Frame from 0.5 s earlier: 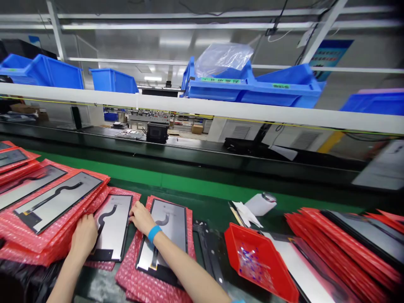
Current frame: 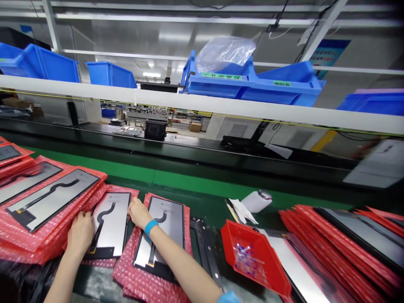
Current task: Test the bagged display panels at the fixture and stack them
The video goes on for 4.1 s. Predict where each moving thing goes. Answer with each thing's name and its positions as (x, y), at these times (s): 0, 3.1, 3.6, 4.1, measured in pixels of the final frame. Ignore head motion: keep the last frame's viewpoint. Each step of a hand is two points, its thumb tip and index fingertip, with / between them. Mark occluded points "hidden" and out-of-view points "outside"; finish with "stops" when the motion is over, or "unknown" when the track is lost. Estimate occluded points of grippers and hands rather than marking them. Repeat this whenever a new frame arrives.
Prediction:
display panel on red bubble bag: (110, 224) (168, 244) stops
display panel on red bubble bag: (56, 199) (56, 199) (56, 199) (88, 200)
left hand: (90, 216)/(90, 218) (91, 201)/(86, 195) unknown
right hand: (130, 210)/(130, 211) (167, 245)/(162, 234) (77, 200)/(73, 211) (107, 198)/(111, 197)

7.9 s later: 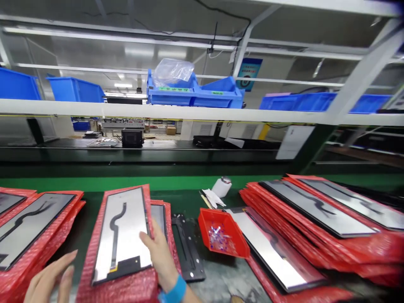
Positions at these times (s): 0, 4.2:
left hand: (71, 268)/(72, 252) (15, 276)/(15, 266)
right hand: (138, 234)/(141, 216) (218, 226)/(219, 227)

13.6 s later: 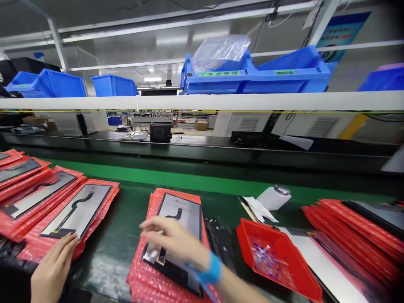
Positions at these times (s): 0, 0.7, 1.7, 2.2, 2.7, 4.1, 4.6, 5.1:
display panel on red bubble bag: (77, 210) (126, 214) (181, 241) (181, 241) (181, 241) (181, 241) (181, 241) hidden
display panel on red bubble bag: hidden (107, 195) (107, 195) (107, 195) (107, 195) hidden (94, 224) (163, 224)
left hand: (75, 251)/(78, 235) (102, 225)/(100, 206) unknown
right hand: (149, 234)/(143, 229) (143, 207)/(144, 207) (198, 226)/(199, 227) (259, 230)/(260, 233) (263, 237)/(263, 241) unknown

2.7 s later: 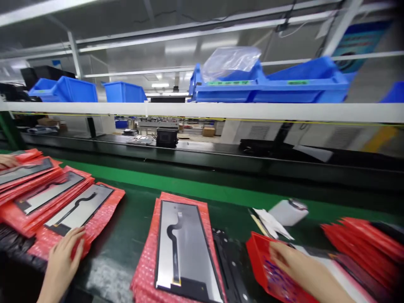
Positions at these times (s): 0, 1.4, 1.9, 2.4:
display panel on red bubble bag: (81, 208) hidden (97, 224) (161, 224)

